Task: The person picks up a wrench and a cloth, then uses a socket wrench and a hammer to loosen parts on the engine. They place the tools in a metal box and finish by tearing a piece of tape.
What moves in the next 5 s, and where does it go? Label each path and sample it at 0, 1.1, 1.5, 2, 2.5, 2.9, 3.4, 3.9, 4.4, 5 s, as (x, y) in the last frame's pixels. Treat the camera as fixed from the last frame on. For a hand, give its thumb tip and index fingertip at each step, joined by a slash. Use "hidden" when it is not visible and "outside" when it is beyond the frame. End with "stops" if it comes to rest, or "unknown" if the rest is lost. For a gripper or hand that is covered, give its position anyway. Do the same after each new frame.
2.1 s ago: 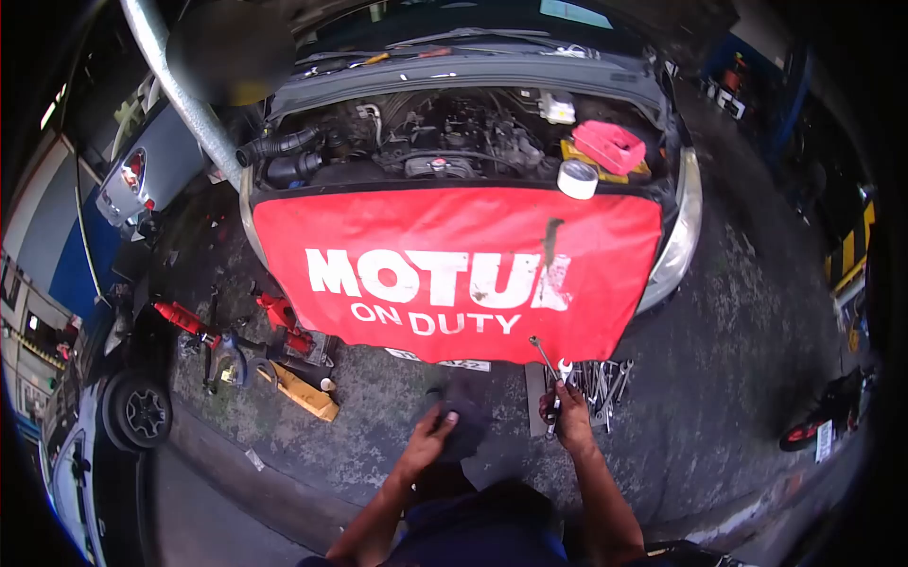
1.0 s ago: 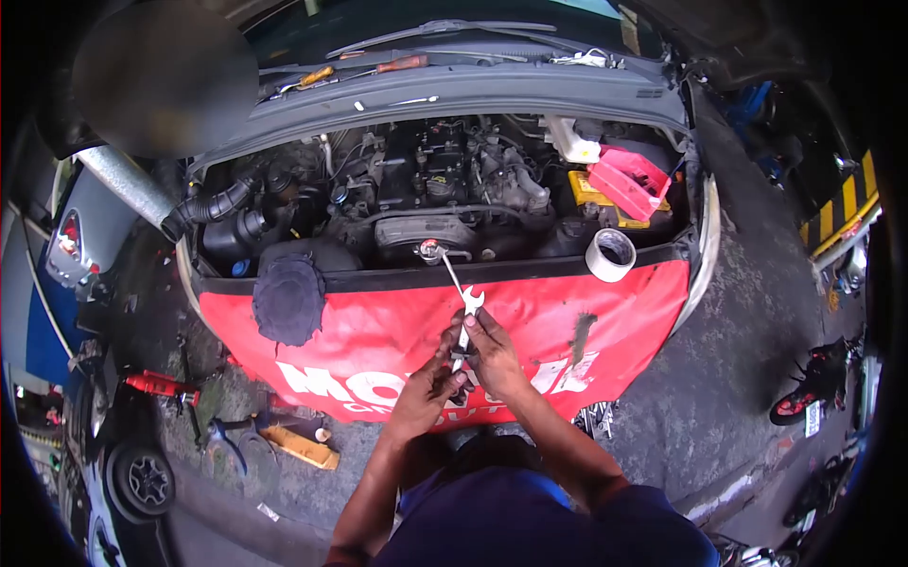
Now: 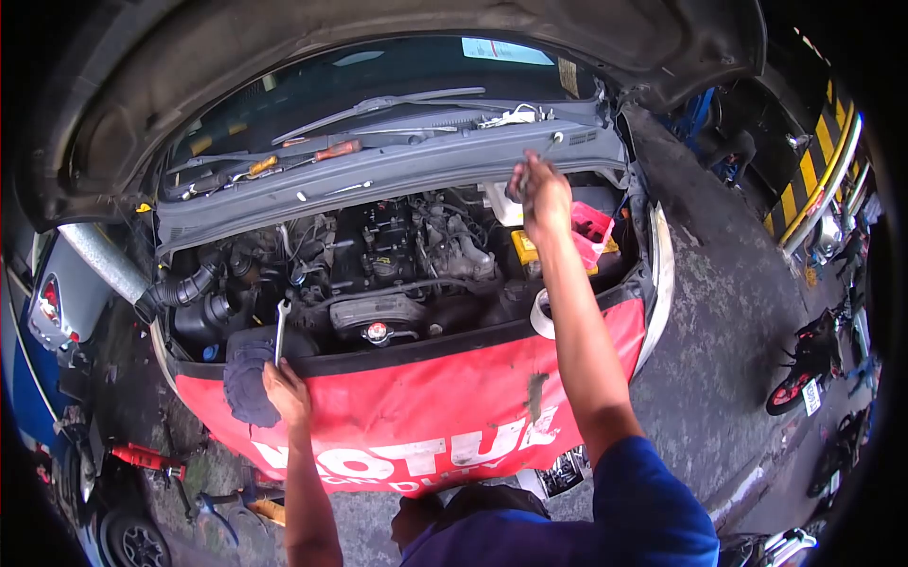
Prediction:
silver combination wrench: (281, 336) (283, 338) (283, 337) (395, 355) (355, 315) (290, 153) (377, 119) (382, 125) (388, 132) (388, 132)
yellow-handled ratchet: (254, 170) (254, 170) (254, 170) (254, 170) (254, 170) (254, 170) (254, 170) (254, 170) (245, 169) (391, 304)
left hand: (281, 360)/(280, 367) (282, 361)/(279, 366) (283, 359)/(282, 366) (387, 382)/(385, 385) (291, 361)/(279, 346) (262, 356)/(245, 344) (262, 358)/(250, 346) (261, 358)/(251, 346) (258, 359)/(254, 354) (200, 238)/(201, 229)
right hand: (535, 156)/(523, 152) (373, 262)/(370, 275) (399, 350)/(395, 338) (408, 337)/(408, 320) (392, 285)/(391, 292) (312, 137)/(315, 141) (395, 105)/(423, 101) (342, 119)/(349, 115) (254, 166)/(251, 156) (375, 321)/(385, 335)

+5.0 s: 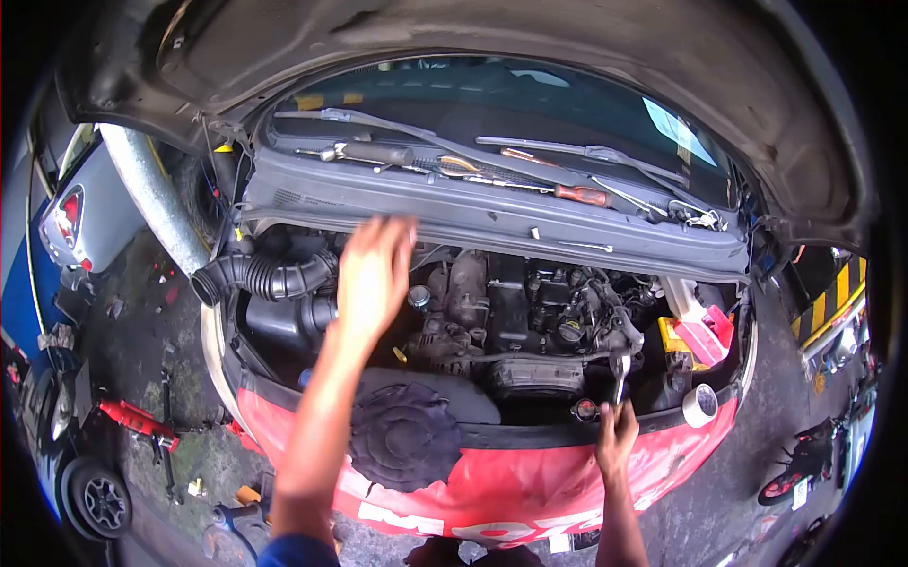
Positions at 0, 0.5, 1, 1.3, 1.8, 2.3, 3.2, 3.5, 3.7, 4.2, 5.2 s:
yellow-handled ratchet: (620, 388) (618, 399) (617, 397) (616, 396) (616, 397) (613, 396) (652, 446) (686, 509) (690, 542) outside outside
thick black-handled ratchet: (373, 152) (366, 150) (339, 150) (328, 149) (291, 139) (264, 240) (506, 459) (580, 518) (600, 542) (559, 542) (533, 512)
left hand: (407, 243)/(408, 228) (410, 169)/(409, 147) (376, 145)/(382, 126) (359, 143)/(376, 122) (296, 151)/(307, 126) (250, 265)/(262, 245) (585, 516)/(599, 531) (673, 557)/(691, 549) (676, 562)/(693, 552) (611, 554)/(616, 544) (591, 560)/(579, 566)
right hand: (605, 404)/(609, 418) (610, 419)/(606, 428) (608, 418)/(606, 426) (606, 418)/(605, 423) (606, 419)/(604, 426) (603, 419)/(602, 430) (648, 470)/(637, 476) (688, 528)/(677, 522) (688, 553)/(678, 552) outside outside

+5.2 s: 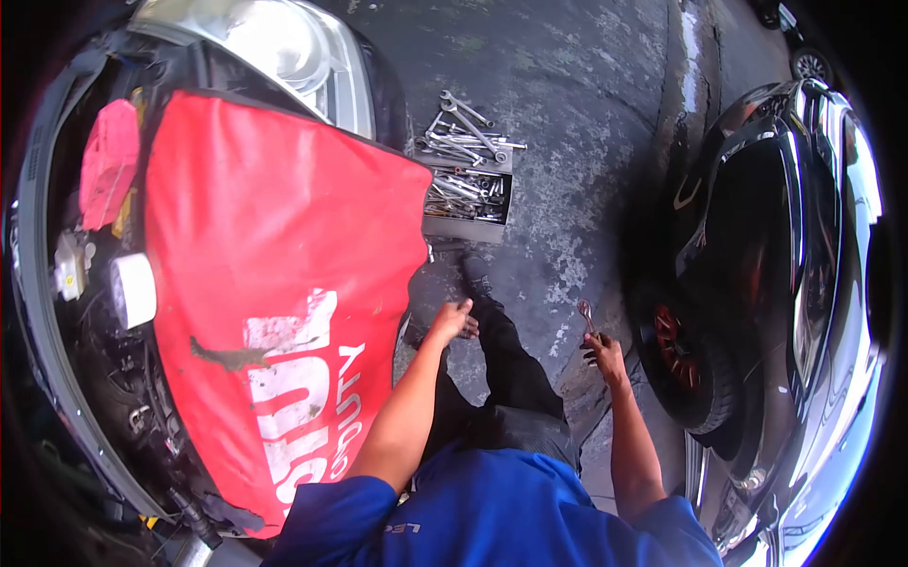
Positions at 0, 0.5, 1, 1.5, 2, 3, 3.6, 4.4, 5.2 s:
dark grey cloth: (234, 516) (234, 516) (234, 516) (234, 516) (234, 516) (227, 513) (207, 525) stops
yellow-handled ratchet: (590, 326) (536, 268) (554, 311) (601, 342) (600, 274) (206, 518) (218, 535) (140, 399) (140, 400)
left hand: (469, 297)/(472, 310) (390, 369)/(388, 360) (322, 362)/(305, 336) (317, 365)/(305, 334) (319, 381)/(304, 352) (227, 530)/(225, 528) (198, 534)/(196, 532) (143, 497)/(138, 493) (116, 507)/(110, 511)
right hand: (586, 334)/(585, 341) (531, 281)/(536, 285) (549, 311)/(548, 315) (596, 342)/(591, 349) (594, 289)/(593, 301) (224, 532)/(207, 523) (229, 549)/(224, 536) (149, 410)/(154, 399) (151, 411)/(153, 400)

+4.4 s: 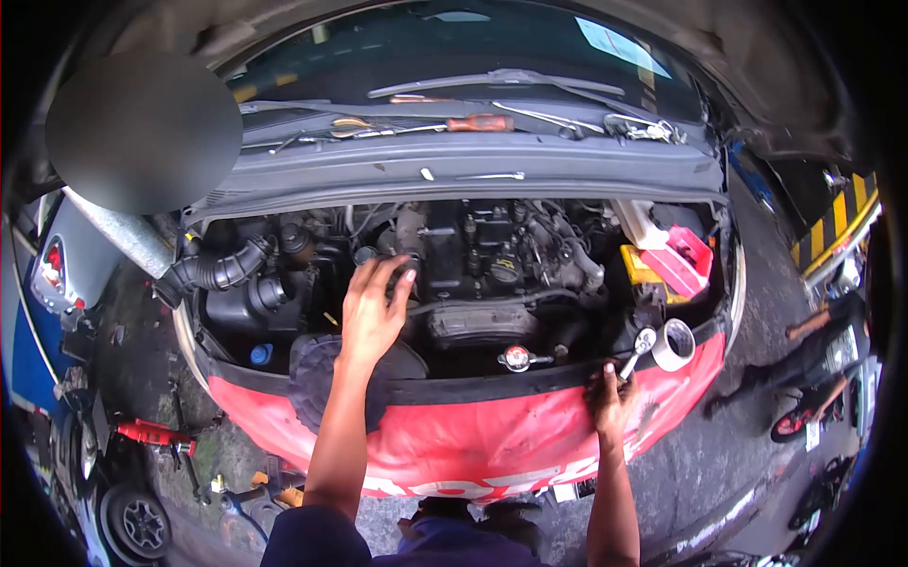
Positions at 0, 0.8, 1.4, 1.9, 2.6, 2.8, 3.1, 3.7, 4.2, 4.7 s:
yellow-handled ratchet: (631, 363) (632, 363) (631, 362) (631, 360) (630, 362) (630, 362) (630, 360) (629, 359) (563, 303) (495, 210)
short socket extension bar: (312, 139) (312, 139) (315, 134) (305, 108) (467, 225) (467, 226) (466, 221) stops
left hand: (408, 275)/(404, 259) (371, 185)/(348, 151) (308, 138)/(319, 133) (289, 126)/(294, 118) (467, 222)/(465, 218) (464, 225)/(464, 222) (462, 223)/(462, 215) (477, 220)/(474, 216) stops
right hand: (610, 364)/(606, 363) (609, 366)/(608, 363) (608, 365)/(605, 363) (608, 364)/(606, 362) (606, 364)/(604, 362) (607, 364)/(605, 363) (606, 363)/(605, 362) (605, 363)/(605, 360) (561, 322)/(569, 293) (495, 218)/(493, 203)

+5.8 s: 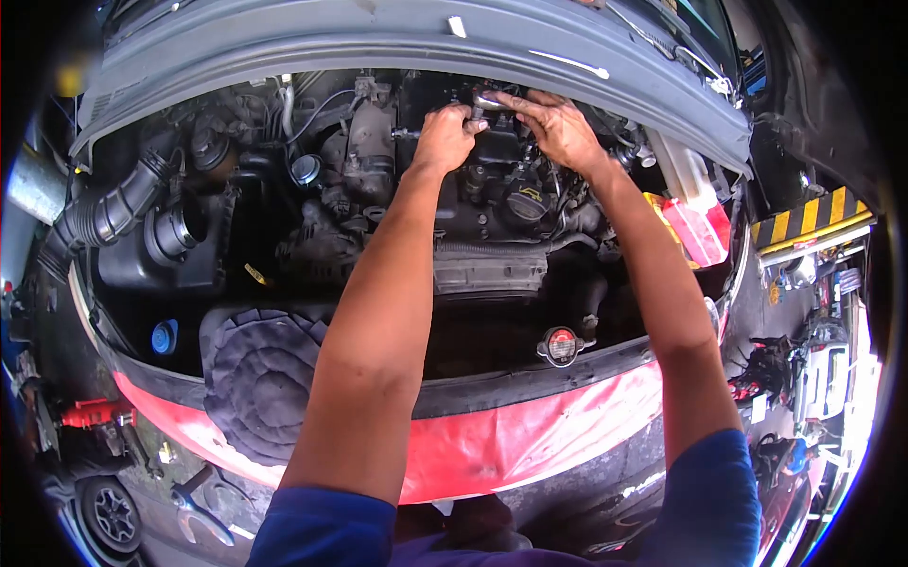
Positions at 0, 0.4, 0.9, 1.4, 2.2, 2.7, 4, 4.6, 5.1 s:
yellow-handled ratchet: (508, 103) (503, 120) (518, 130) (521, 128) (526, 120) (526, 100) (509, 114) (492, 102) (521, 122)
left hand: (485, 121)/(475, 117) (485, 123)/(475, 119) (497, 89)/(503, 108) (489, 86)/(501, 102) (488, 84)/(499, 100) (504, 98)/(494, 102) (486, 119)/(479, 112) (487, 122)/(474, 97) (489, 126)/(478, 111)
right hand: (523, 118)/(495, 93) (503, 138)/(503, 95) (529, 149)/(541, 133) (530, 136)/(547, 140) (535, 135)/(557, 144) (535, 106)/(547, 106) (532, 136)/(520, 126) (510, 99)/(489, 76) (512, 117)/(494, 94)

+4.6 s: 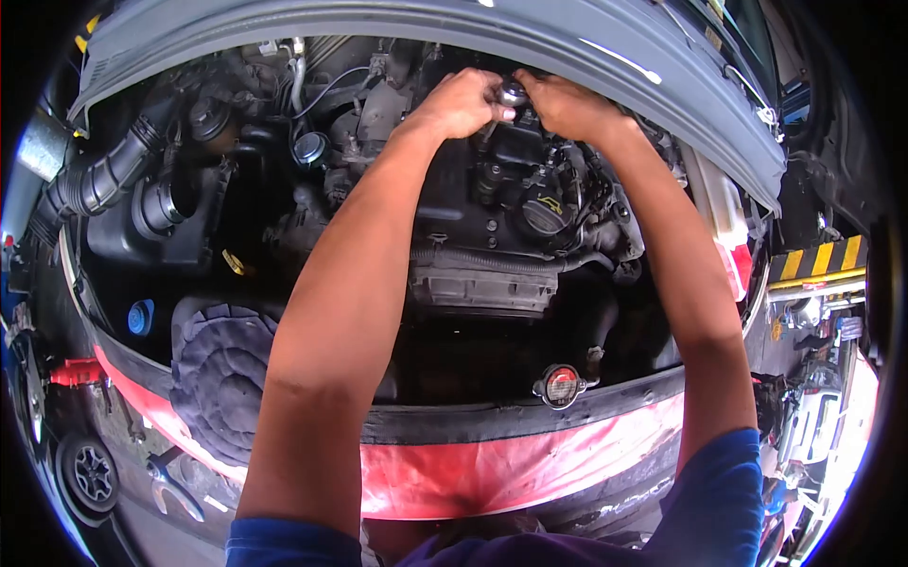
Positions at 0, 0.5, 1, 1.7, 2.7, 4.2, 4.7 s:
yellow-handled ratchet: (519, 95) (549, 121) (511, 97) (522, 103) (553, 135) (551, 137) (515, 99)
right hand: (539, 94)/(519, 67) (540, 114)/(522, 86) (527, 94)/(519, 78) (537, 110)/(518, 84) (541, 107)/(525, 94) (535, 107)/(523, 91) (529, 93)/(522, 65)

